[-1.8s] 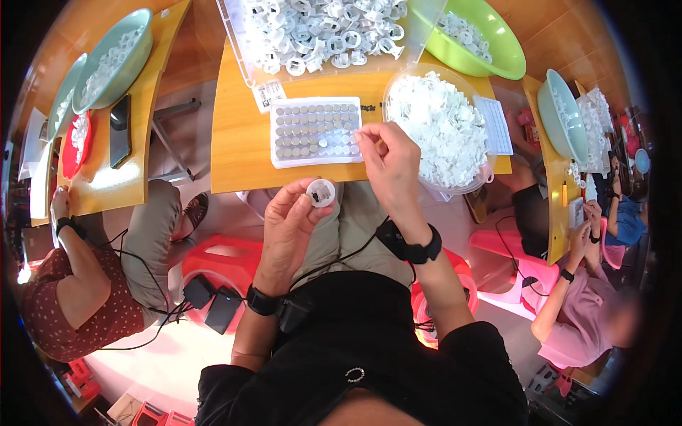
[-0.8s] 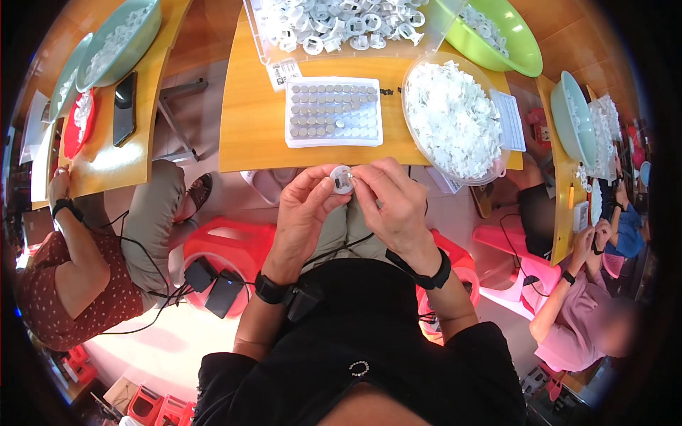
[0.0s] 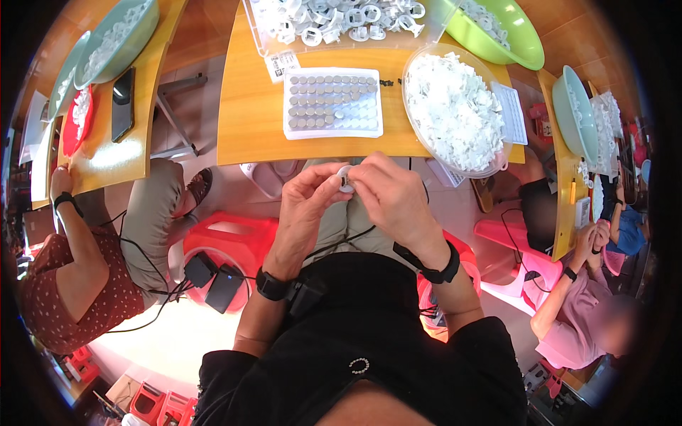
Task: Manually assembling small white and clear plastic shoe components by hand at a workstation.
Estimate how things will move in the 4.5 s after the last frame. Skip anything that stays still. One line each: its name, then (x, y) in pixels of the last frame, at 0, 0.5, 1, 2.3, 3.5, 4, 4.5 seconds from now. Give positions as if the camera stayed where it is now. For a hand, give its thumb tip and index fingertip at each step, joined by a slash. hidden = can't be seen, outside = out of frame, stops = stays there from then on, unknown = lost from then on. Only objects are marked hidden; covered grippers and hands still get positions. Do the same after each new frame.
white plastic ring housing: (345, 179) (338, 171) (332, 170) (352, 181) (362, 186) stops
silver button cell battery: (339, 114) (340, 114) (343, 132) hidden hidden hidden hidden
left hand: (336, 178)/(344, 166) (319, 171)/(330, 158) (315, 170)/(325, 157) (343, 179)/(351, 169) (353, 185)/(362, 175) (345, 179)/(356, 171) (349, 181)/(359, 174)
right hand: (359, 180)/(358, 174) (352, 120)/(353, 114) (351, 132)/(353, 129) (362, 184)/(361, 176) (368, 179)/(376, 167) (446, 135)/(440, 125) (450, 131)/(447, 123)

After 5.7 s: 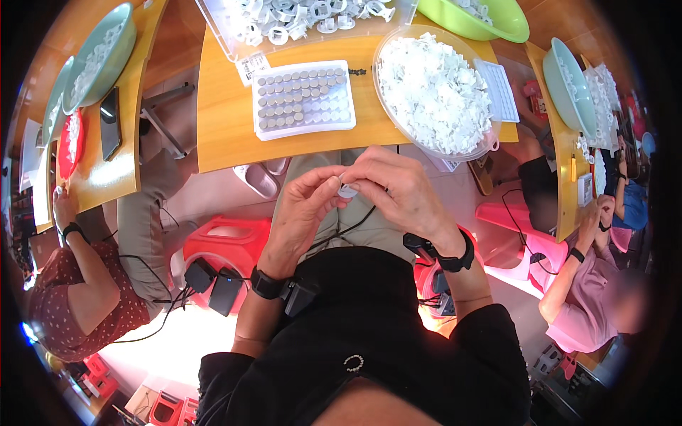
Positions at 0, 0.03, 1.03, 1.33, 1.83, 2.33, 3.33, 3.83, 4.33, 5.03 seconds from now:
white plastic ring housing: (347, 189) (347, 189) (341, 182) (343, 181) (339, 182) (339, 184) (347, 179) (341, 176) (335, 181) (333, 183)
left hand: (333, 179)/(346, 169) (334, 180)/(346, 169) (336, 178)/(341, 169) (342, 179)/(342, 172) (339, 181)/(340, 173) (339, 183)/(337, 172) (338, 191)/(347, 167) (334, 187)/(341, 167) (332, 188)/(335, 174) (324, 190)/(333, 174)
right hand: (357, 184)/(351, 177) (358, 184)/(351, 177) (356, 181)/(358, 166) (350, 181)/(352, 175) (347, 182)/(349, 177) (344, 180)/(347, 177) (351, 185)/(351, 169) (345, 182)/(347, 168) (343, 186)/(345, 173) (340, 186)/(342, 176)

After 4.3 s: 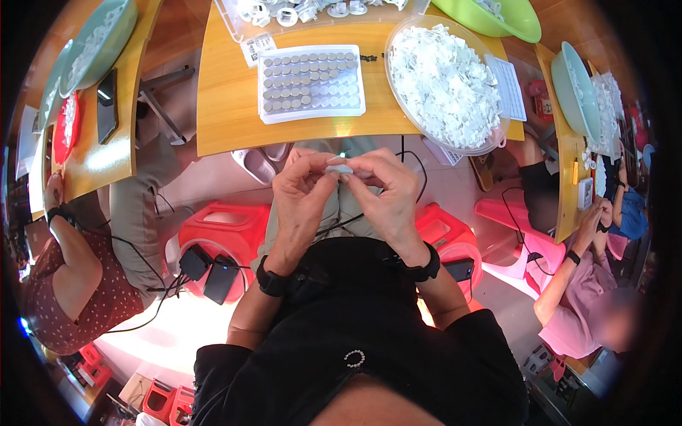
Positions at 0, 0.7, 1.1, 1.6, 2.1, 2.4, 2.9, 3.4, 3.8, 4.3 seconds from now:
white plastic ring housing: (340, 169) (337, 171) (372, 175) hidden hidden hidden hidden hidden hidden hidden
white plastic ring housing: (338, 10) (338, 10) (338, 10) (338, 10) (340, 10) (344, 14) (338, 22) (330, 149) (318, 160) (302, 158)
left hand: (336, 177)/(340, 162) (327, 178)/(338, 162) (352, 188)/(350, 153) (356, 207)/(362, 186) (345, 203)/(351, 185) (343, 197)/(349, 181) (331, 186)/(339, 175) (307, 156)/(323, 135) (301, 158)/(320, 142) (283, 154)/(305, 140)
right hand: (347, 175)/(350, 162) (345, 175)/(347, 164) (386, 175)/(390, 166) outside (354, 19)/(342, 10) (355, 26)/(350, 13) (350, 26)/(342, 19) (346, 145)/(330, 132) (348, 110)/(341, 100) (343, 84)/(341, 79)

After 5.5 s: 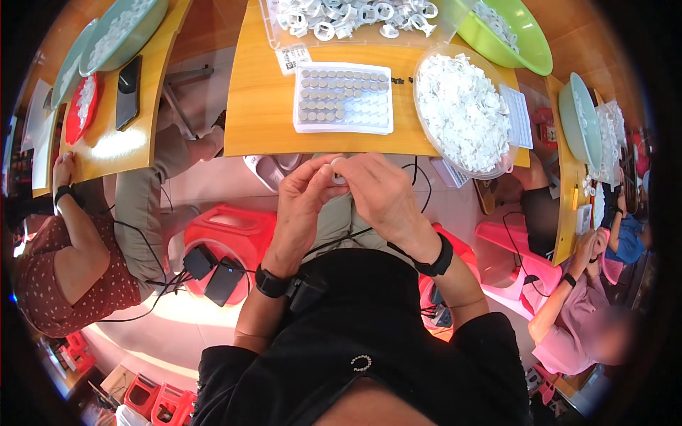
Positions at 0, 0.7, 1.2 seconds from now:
white plastic ring housing: (339, 171) (327, 166) (324, 165)
left hand: (326, 167)/(339, 156) (310, 163)/(326, 152) (306, 162)/(323, 151)
right hand: (352, 177)/(343, 170) (345, 117)/(348, 112) (349, 123)/(348, 119)

